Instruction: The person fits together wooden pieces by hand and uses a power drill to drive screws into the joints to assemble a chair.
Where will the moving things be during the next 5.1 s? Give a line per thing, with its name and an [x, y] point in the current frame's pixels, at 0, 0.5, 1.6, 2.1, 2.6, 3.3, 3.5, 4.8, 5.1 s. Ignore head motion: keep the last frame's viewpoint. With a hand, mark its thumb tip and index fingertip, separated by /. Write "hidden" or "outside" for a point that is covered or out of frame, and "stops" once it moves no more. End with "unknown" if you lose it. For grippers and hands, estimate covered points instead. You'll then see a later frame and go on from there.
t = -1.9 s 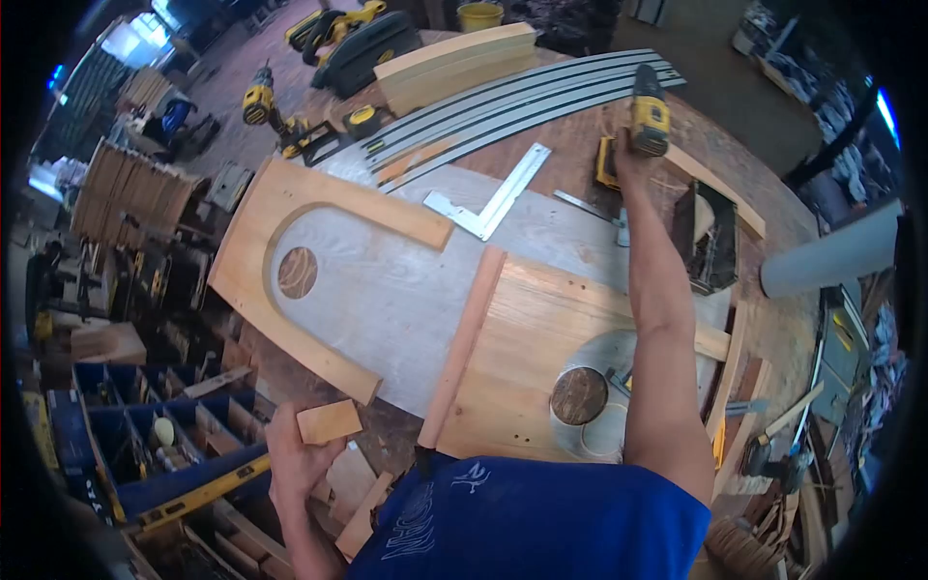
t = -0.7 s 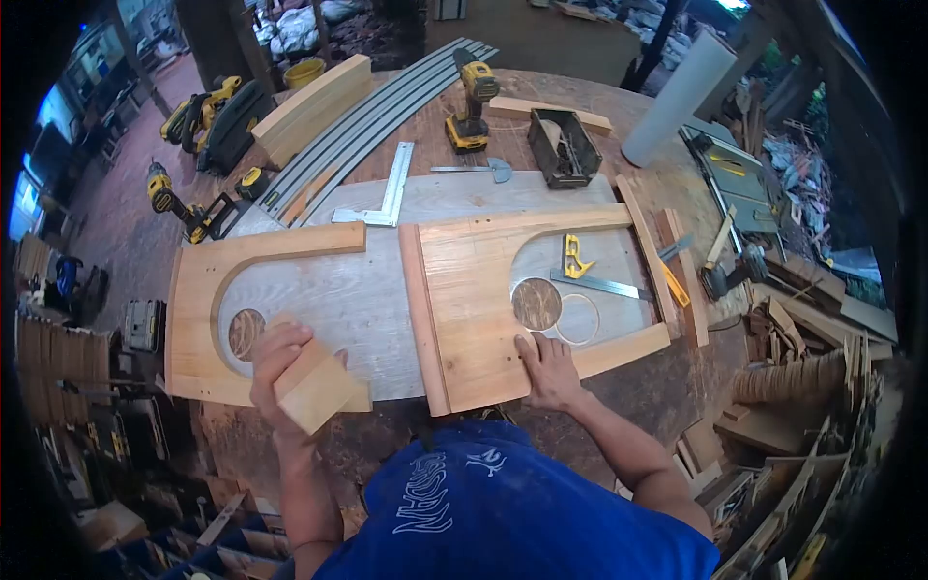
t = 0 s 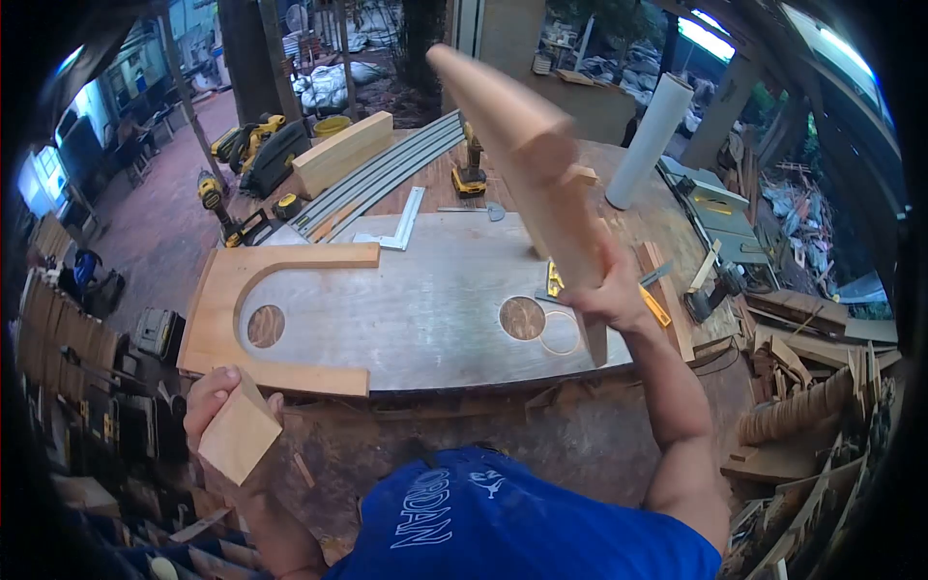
arched wooden chair panel with rounded top rail: [558, 210] [627, 284] [576, 388] [536, 392] [589, 408] [460, 316] [416, 324] [437, 409] [467, 418]
curved wooden rail: [239, 423] [333, 412] [220, 384] [358, 479] [254, 337] [228, 292] [243, 264] [398, 292] [488, 284]
left hand: [278, 400]/[223, 394] [342, 415]/[316, 386] [302, 379]/[322, 362] [416, 510]/[441, 487] [305, 364]/[306, 329] [295, 294]/[275, 253] [303, 265]/[284, 223] [424, 335]/[434, 291] [506, 334]/[513, 304]
right hand: [560, 299]/[568, 212] [595, 384]/[579, 329] [424, 407]/[446, 377] [418, 398]/[433, 380] [456, 437]/[491, 406] [449, 457]/[506, 361] [432, 470]/[476, 387] [429, 480]/[454, 438] [475, 475]/[485, 449]

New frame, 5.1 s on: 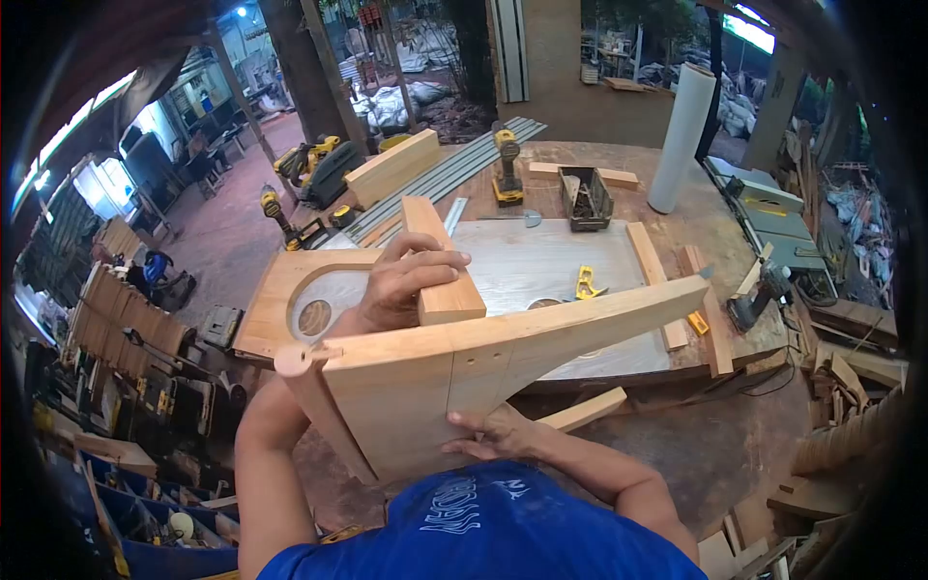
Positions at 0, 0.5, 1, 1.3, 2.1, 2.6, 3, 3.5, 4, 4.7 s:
arched wooden chair panel with rounded top rail: [442, 391] [473, 344] [446, 338] [424, 319] [434, 304] [422, 276] [424, 273] [424, 273] [430, 266] [435, 283]
curved wooden rail: [439, 261] [447, 207] [404, 215] [382, 197] [391, 196] [399, 191] [387, 191] [398, 203] [392, 189] [399, 197]
left hand: [462, 308]/[458, 277] [479, 247]/[467, 218] [431, 242]/[422, 223] [405, 221]/[398, 204] [417, 231]/[413, 221] [426, 234]/[423, 227] [417, 231]/[418, 222] [360, 240]/[346, 199] [419, 249]/[406, 267] [423, 256]/[416, 272]
right hand: [449, 450]/[444, 417] [500, 393]/[462, 374] [479, 353]/[446, 348] [466, 328]/[419, 324] [474, 344]/[446, 310] [459, 276]/[426, 223] [423, 227]/[438, 217] [424, 236]/[437, 225] [426, 238]/[429, 217] [433, 249]/[436, 218]

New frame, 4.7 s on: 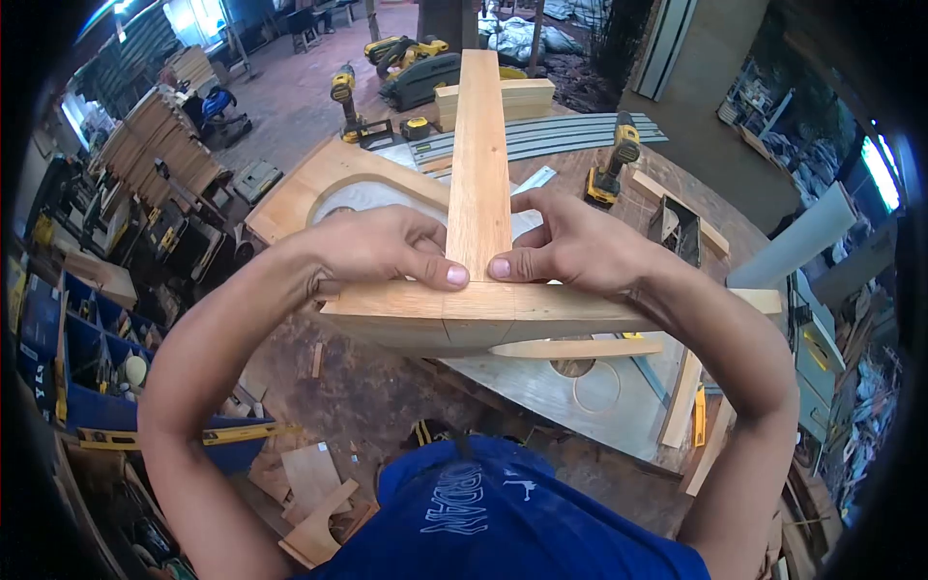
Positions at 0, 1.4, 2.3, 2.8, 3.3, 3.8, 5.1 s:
left hand: [473, 279]/[456, 277] [462, 269]/[454, 259] [461, 270]/[450, 258] [458, 267]/[449, 257] [456, 267]/[450, 257] [460, 266]/[463, 253] [463, 258]/[461, 247]
right hand: [491, 273]/[515, 213] [494, 259]/[517, 216] [500, 237]/[523, 214] [500, 236]/[521, 215] [504, 236]/[523, 214] [502, 219]/[520, 199] [504, 225]/[515, 183]

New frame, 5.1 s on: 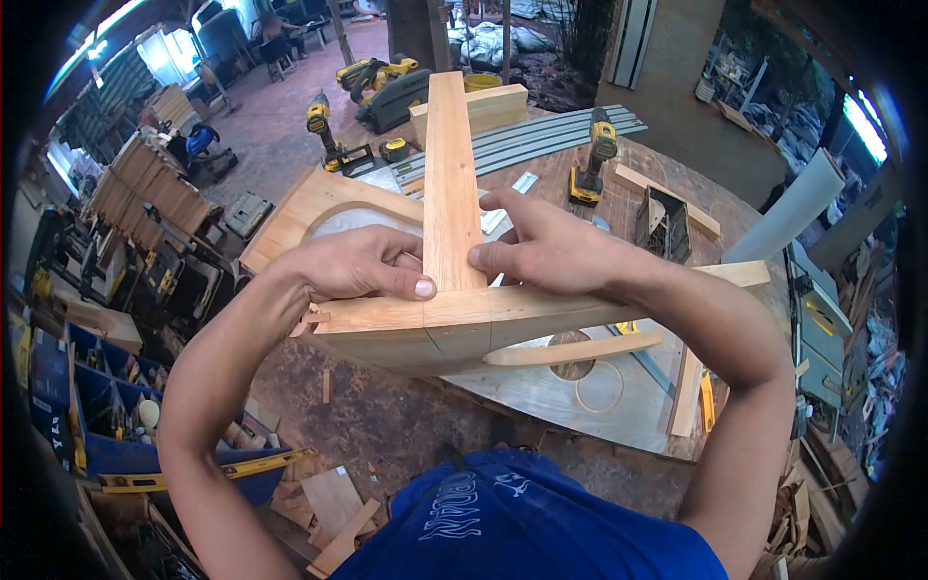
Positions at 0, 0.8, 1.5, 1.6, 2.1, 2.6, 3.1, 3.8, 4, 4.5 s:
arched wooden chair panel with rounded top rail: [461, 338] [461, 341] [459, 332] [459, 331] [462, 326] [459, 334] [484, 337] [447, 249] [464, 277] [481, 308]
curved wooden rail: [451, 184] [451, 184] [452, 183] [452, 182] [450, 181] [449, 186] [448, 187] [367, 191] [375, 224] [376, 219]
left hand: [437, 290]/[440, 275] [438, 294]/[439, 277] [436, 282]/[432, 273] [434, 279]/[432, 271] [434, 278]/[443, 266] [438, 289]/[447, 271] [417, 273]/[432, 257] [348, 269]/[358, 254] [367, 283]/[376, 275] [374, 275]/[366, 264]
right hand: [475, 252]/[485, 205] [470, 261]/[480, 207] [469, 252]/[476, 199] [469, 248]/[475, 198] [477, 248]/[485, 215] [477, 261]/[482, 231] [491, 326]/[487, 236] [465, 194]/[476, 176] [479, 207]/[489, 200] [504, 243]/[513, 240]

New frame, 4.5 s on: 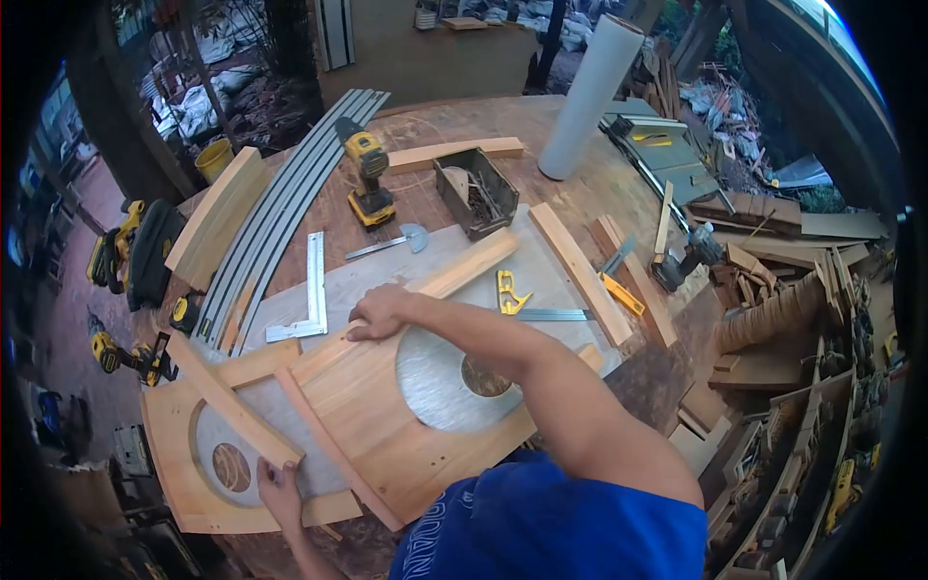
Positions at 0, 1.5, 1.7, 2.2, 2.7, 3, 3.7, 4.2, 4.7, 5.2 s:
gray impact driver: [687, 258] [711, 252] [722, 253] [577, 371] [516, 387] [451, 354] [381, 308] [378, 281] [376, 293] [346, 302]
small dark screw: hidden hidden hidden [412, 367] [367, 363] [363, 339] [318, 326] [330, 318] [329, 316] hidden
left hand: [283, 464]/[266, 458] [511, 174]/[509, 184] [546, 254]/[545, 254] [405, 372]/[410, 360] [367, 367]/[371, 354] [359, 344]/[367, 329] [341, 347]/[348, 338] [349, 347]/[348, 326] [348, 345]/[345, 325] [323, 332]/[325, 345]
right hand: [352, 341]/[354, 324] [707, 246]/[719, 235] [699, 261]/[708, 239] [569, 404]/[545, 360] [493, 423]/[476, 372] [446, 379]/[419, 337] [386, 316]/[373, 301] [393, 297]/[397, 279] [396, 301]/[399, 282] [368, 283]/[368, 275]

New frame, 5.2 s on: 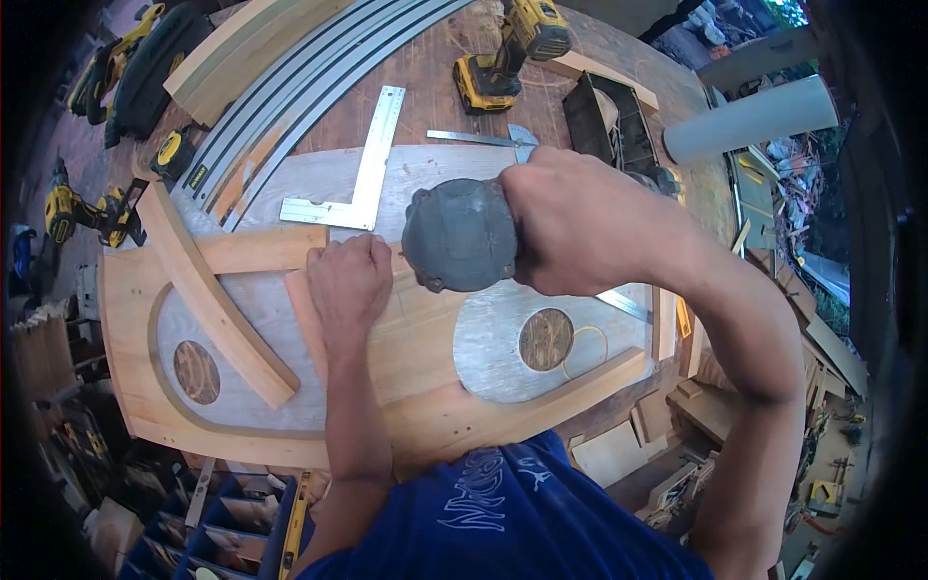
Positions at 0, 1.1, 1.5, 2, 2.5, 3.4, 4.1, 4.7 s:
arched wooden chair panel with rounded top rail: [423, 345] [423, 345] [423, 345] [423, 345] [423, 345] [423, 345] [422, 360] [534, 353]
gray impact driver: [464, 236] [483, 248] [473, 243] [477, 248] [480, 255] [473, 259] [612, 349] [680, 403]
small dark screw: hidden [387, 260] [383, 260] [383, 264] [396, 270] [383, 279] hidden hidden
left hand: [379, 242]/[372, 256] [375, 241]/[369, 257] [374, 242]/[368, 258] [374, 243]/[367, 259] [415, 225]/[409, 236] [404, 221]/[402, 227] [392, 221]/[387, 205] [649, 158]/[647, 149]
right hand: [537, 240]/[535, 223] [533, 271]/[514, 231] [523, 254]/[497, 226] [521, 269]/[501, 237] [523, 288]/[502, 247] [499, 308]/[486, 261] [619, 396]/[618, 353] [674, 428]/[674, 399]

